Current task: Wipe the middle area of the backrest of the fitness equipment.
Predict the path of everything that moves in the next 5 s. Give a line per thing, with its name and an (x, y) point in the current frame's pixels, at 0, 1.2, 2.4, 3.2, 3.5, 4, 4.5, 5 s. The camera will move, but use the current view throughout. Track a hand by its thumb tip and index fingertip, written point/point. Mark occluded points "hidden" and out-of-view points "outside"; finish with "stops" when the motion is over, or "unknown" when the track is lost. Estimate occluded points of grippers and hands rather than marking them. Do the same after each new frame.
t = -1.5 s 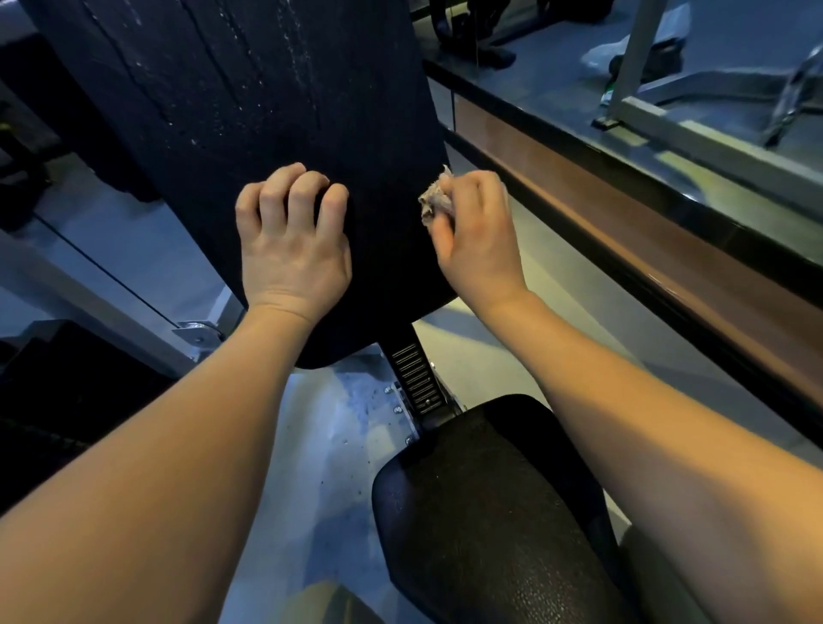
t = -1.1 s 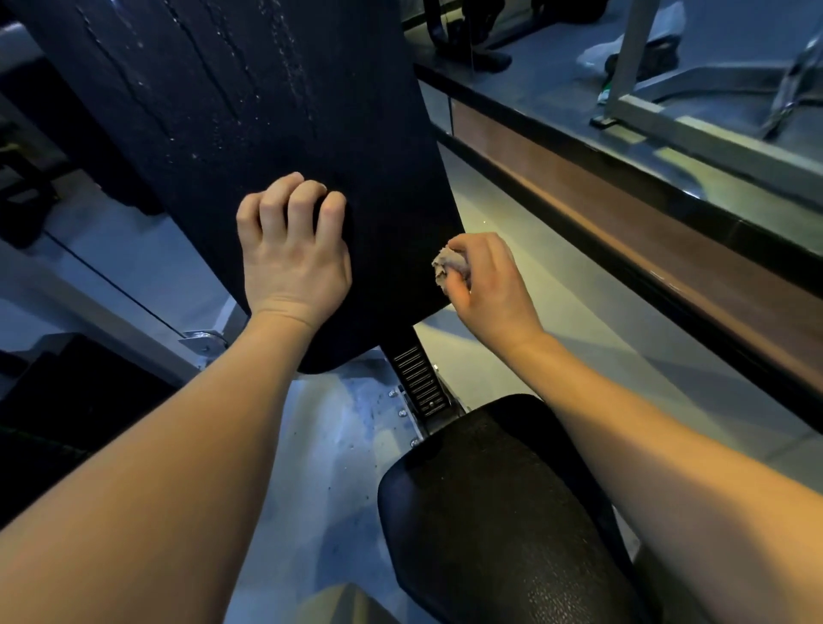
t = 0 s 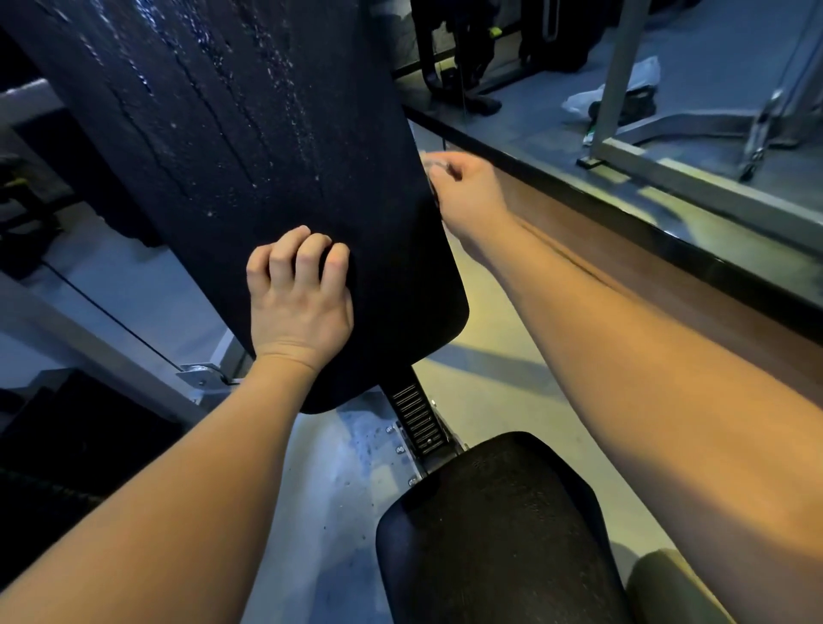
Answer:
crumpled white wipe: (430, 163) (411, 101) (379, 227) (375, 201) (359, 132) (351, 204) (319, 188) (302, 115)
right hand: (432, 172)/(413, 176) (409, 114)/(396, 96) (402, 257)/(371, 226) (387, 220)/(369, 194) (373, 147)/(364, 106) (360, 209)/(341, 187) (339, 185)/(321, 178) (322, 119)/(304, 107)

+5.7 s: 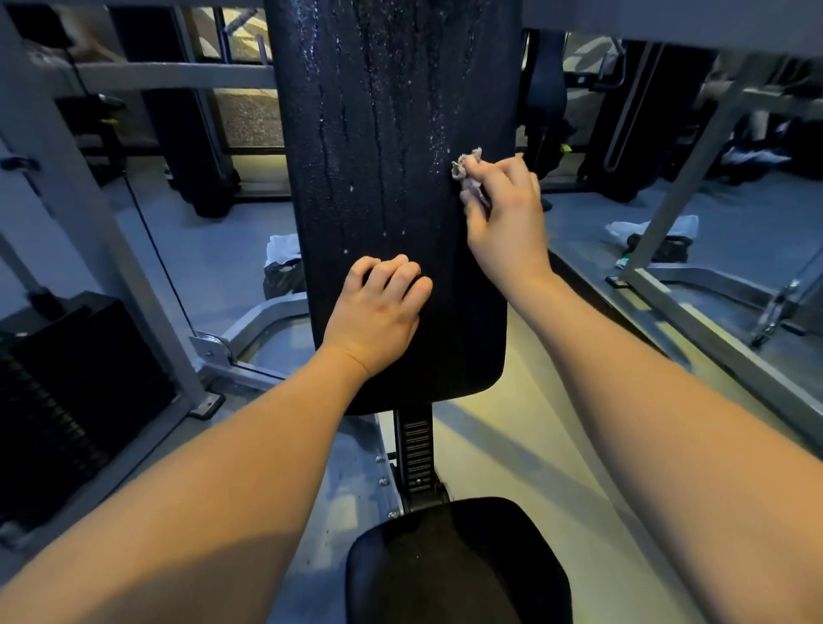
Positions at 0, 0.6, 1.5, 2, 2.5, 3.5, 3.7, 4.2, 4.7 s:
crumpled white wipe: (467, 171) (327, 277) (330, 237) (305, 167) (296, 146) (421, 172) (420, 177) (474, 138) (414, 141)
left hand: (409, 308)/(415, 281) (326, 351)/(293, 277) (355, 318)/(290, 248) (343, 314)/(293, 250) (338, 312)/(290, 251) (358, 267)/(313, 153) (361, 289)/(324, 156) stops
right hand: (471, 194)/(465, 160) (348, 289)/(329, 270) (347, 240)/(337, 233) (326, 169)/(316, 168) (323, 162)/(305, 153) (431, 193)/(428, 173) (417, 195)/(416, 182) (476, 142)/(479, 138) (418, 162)/(415, 154)

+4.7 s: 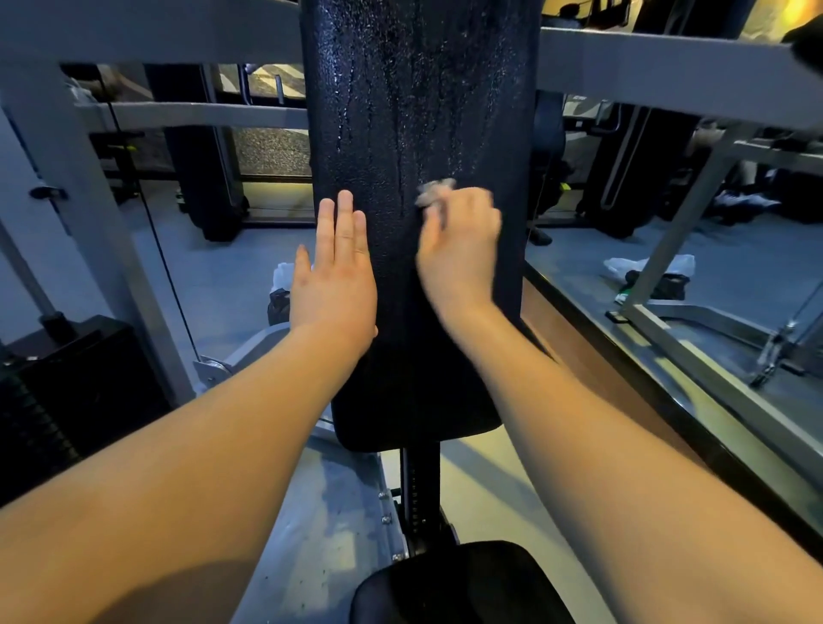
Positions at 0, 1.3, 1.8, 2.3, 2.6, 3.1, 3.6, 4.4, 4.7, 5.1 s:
crumpled white wipe: (435, 193) (391, 183) (467, 202) (495, 197) (492, 195) (491, 203) (516, 139) (475, 163) (453, 224) (455, 244)
left hand: (373, 327)/(352, 207) (373, 327)/(352, 207) (375, 326)/(354, 207) (374, 326)/(354, 206) (374, 323)/(354, 208) (373, 320)/(355, 207) (373, 320)/(354, 208) (362, 313)/(353, 209) (371, 319)/(354, 208) (372, 317)/(354, 208)
right hand: (438, 213)/(435, 204) (405, 197)/(402, 192) (472, 227)/(478, 219) (510, 189)/(507, 178) (490, 199)/(497, 184) (494, 246)/(490, 186) (529, 151)/(526, 137) (483, 185)/(484, 171) (474, 239)/(461, 229) (477, 261)/(467, 243)

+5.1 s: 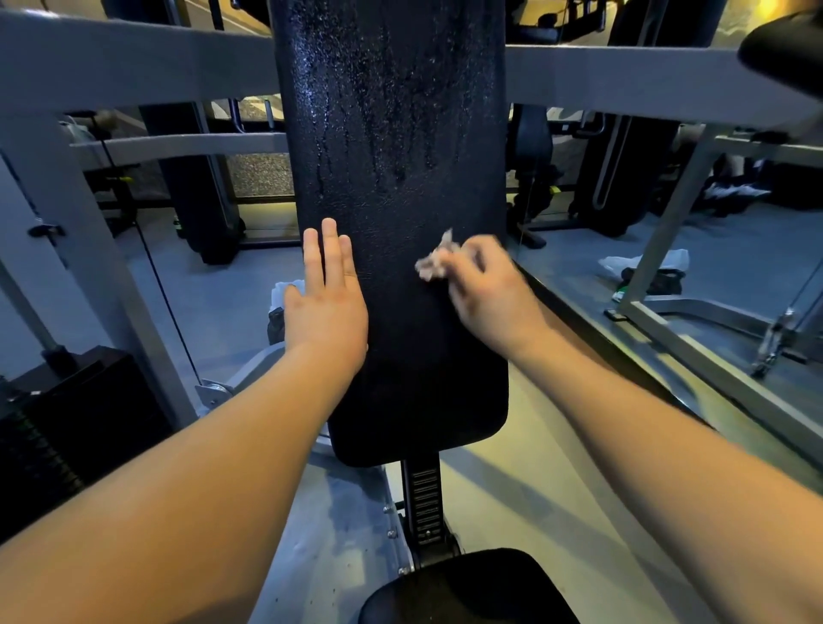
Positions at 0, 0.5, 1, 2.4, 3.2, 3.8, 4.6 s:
crumpled white wipe: (437, 259) (462, 258) (396, 185) (396, 167) (359, 164) (373, 185) (304, 227)
left hand: (361, 334)/(336, 231) (360, 335)/(336, 231) (363, 338)/(336, 232) (364, 341)/(335, 233) (365, 339)/(332, 237) (360, 340)/(331, 245) (331, 372)/(335, 305)
right hand: (459, 274)/(449, 257) (473, 277)/(475, 267) (410, 208)/(417, 204) (417, 180)/(423, 176) (380, 183)/(388, 177) (384, 195)/(394, 189) (327, 237)/(329, 231)

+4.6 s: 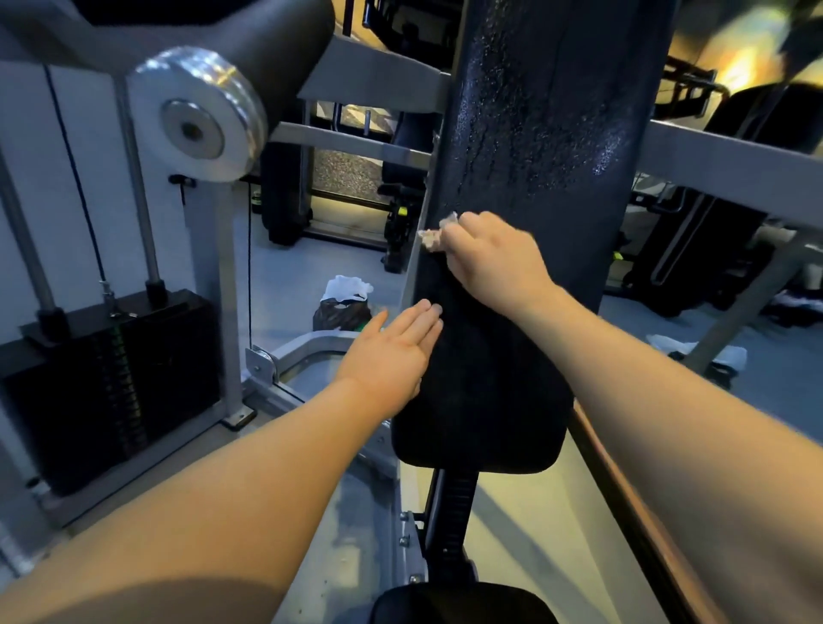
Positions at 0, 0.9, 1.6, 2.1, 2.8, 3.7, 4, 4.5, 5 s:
crumpled white wipe: (437, 234) (491, 189) (533, 166) (555, 162) (457, 163) (423, 393) (418, 380) (423, 368) (433, 228)
left hand: (418, 368)/(438, 309) (414, 366)/(437, 309) (420, 369)/(438, 309) (412, 366)/(437, 308) (414, 366)/(436, 310) (379, 405)/(379, 417) (438, 412)/(417, 378) (403, 332)/(398, 339) (426, 242)/(418, 254)
right hand: (455, 248)/(457, 243) (503, 213)/(508, 203) (531, 175)/(536, 170) (552, 173)/(560, 168) (469, 167)/(477, 172) (428, 402)/(433, 408) (432, 383)/(424, 365) (459, 364)/(456, 369) (479, 322)/(502, 304)

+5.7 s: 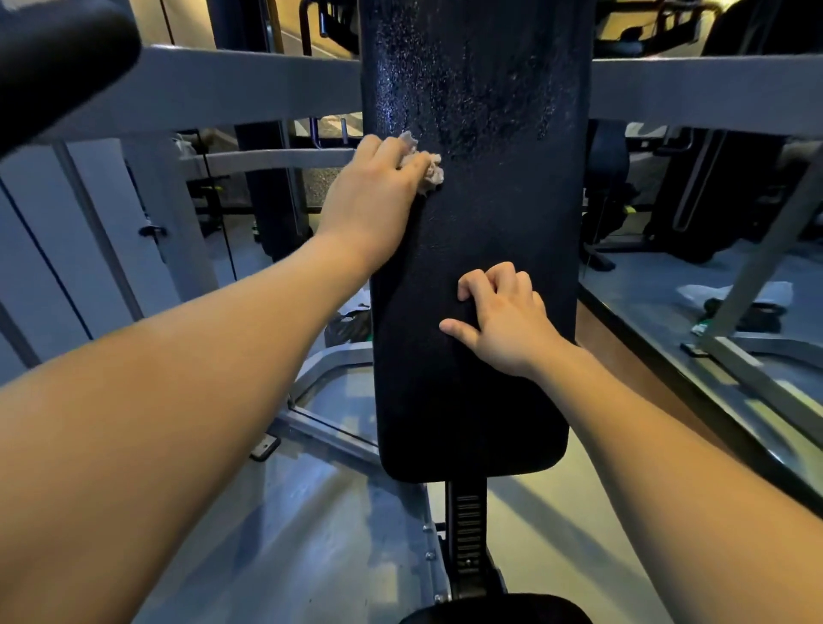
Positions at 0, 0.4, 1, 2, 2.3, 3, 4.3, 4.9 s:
crumpled white wipe: (423, 166) (430, 261) (429, 161) (441, 241) (431, 178) (422, 386) (419, 363) (366, 157)
left hand: (397, 181)/(410, 155) (397, 284)/(406, 260) (391, 164)/(407, 150) (411, 254)/(421, 244) (401, 186)/(411, 169) (392, 401)/(408, 387) (396, 375)/(406, 354) (381, 167)/(374, 168)
right hand: (442, 320)/(463, 294) (445, 326)/(462, 295) (446, 327)/(463, 296) (446, 326)/(462, 297) (447, 325)/(462, 296) (457, 340)/(463, 301) (452, 290)/(459, 273) (437, 276)/(456, 260)

